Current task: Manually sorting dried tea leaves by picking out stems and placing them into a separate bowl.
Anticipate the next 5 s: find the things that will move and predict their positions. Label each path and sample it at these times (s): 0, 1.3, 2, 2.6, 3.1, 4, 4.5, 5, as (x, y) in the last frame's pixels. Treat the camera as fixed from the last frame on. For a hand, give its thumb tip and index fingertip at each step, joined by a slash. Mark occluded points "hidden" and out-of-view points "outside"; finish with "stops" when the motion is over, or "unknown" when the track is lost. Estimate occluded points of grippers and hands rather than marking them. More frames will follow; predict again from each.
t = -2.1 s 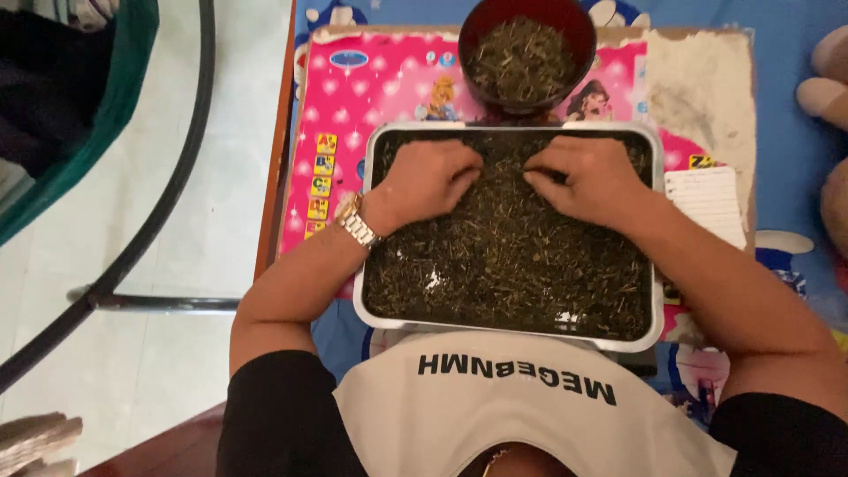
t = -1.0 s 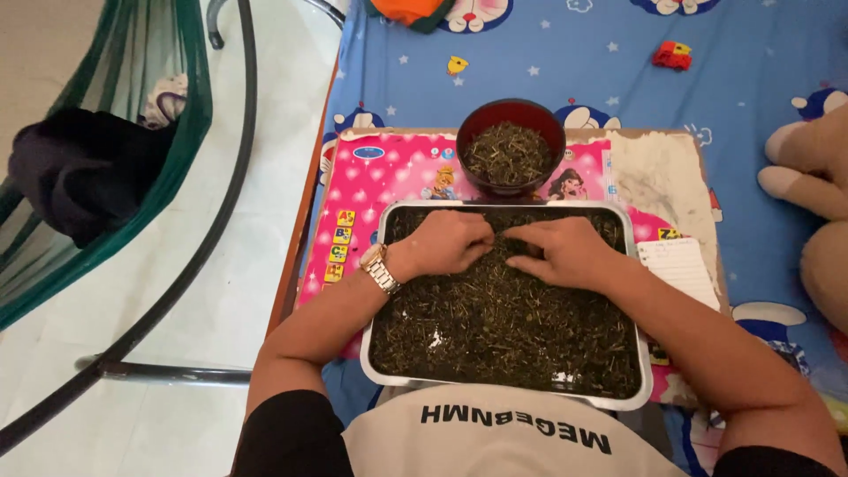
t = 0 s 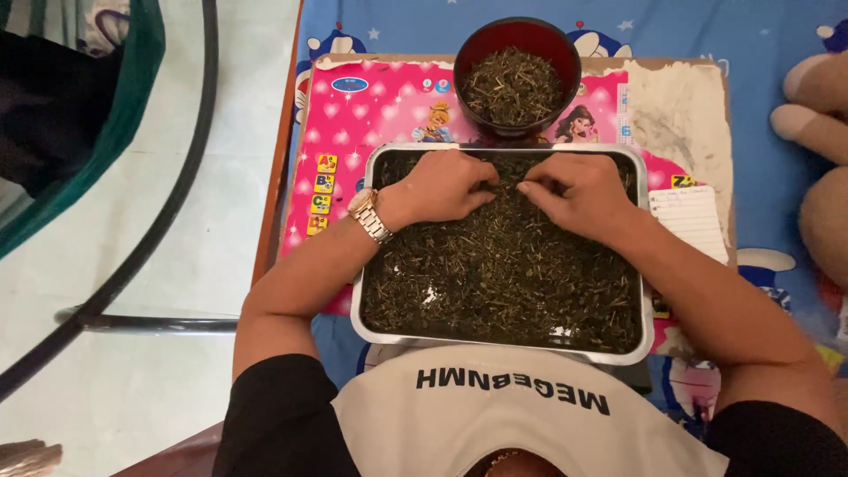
dried tea stem: hidden (498, 182) (525, 83) hidden hidden hidden hidden hidden
left hand: (490, 197)/(491, 186) (486, 194)/(484, 186) (484, 192)/(481, 190) (494, 175)/(481, 174) (503, 58)/(499, 65) (490, 195)/(487, 186) (493, 210)/(488, 203) (499, 215)/(497, 202)
right hand: (521, 184)/(529, 182) (508, 185)/(509, 182) (533, 87)/(530, 91) (548, 220)/(548, 221) (543, 213)/(549, 212) (536, 220)/(536, 218) (534, 207)/(536, 208) (533, 210)/(529, 211)

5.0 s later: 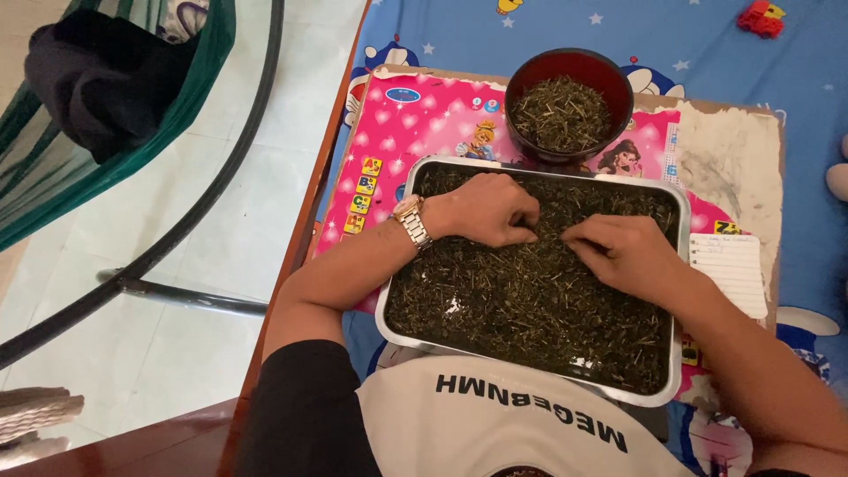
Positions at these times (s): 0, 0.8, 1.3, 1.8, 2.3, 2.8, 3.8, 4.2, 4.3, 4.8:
dried tea stem: hidden hidden (548, 238) (570, 189) hidden hidden hidden hidden hidden hidden
dried tea stem: hidden hidden hidden hidden hidden hidden hidden hidden (525, 228) (544, 147)
left hand: (533, 239)/(533, 227) (525, 229)/(524, 221) (522, 231)/(521, 224) (530, 235)/(527, 223) (521, 228)/(525, 221) (522, 233)/(522, 223) (518, 231)/(518, 228) (521, 234)/(519, 229) (522, 232)/(518, 229) (538, 163)/(534, 160)
right hand: (569, 239)/(565, 240) (554, 246)/(557, 224) (555, 241)/(561, 239) (577, 200)/(578, 193) (553, 226)/(555, 209) (557, 242)/(560, 239) (558, 171)/(557, 151) (556, 246)/(558, 241) (551, 241)/(556, 242) (543, 245)/(550, 240)

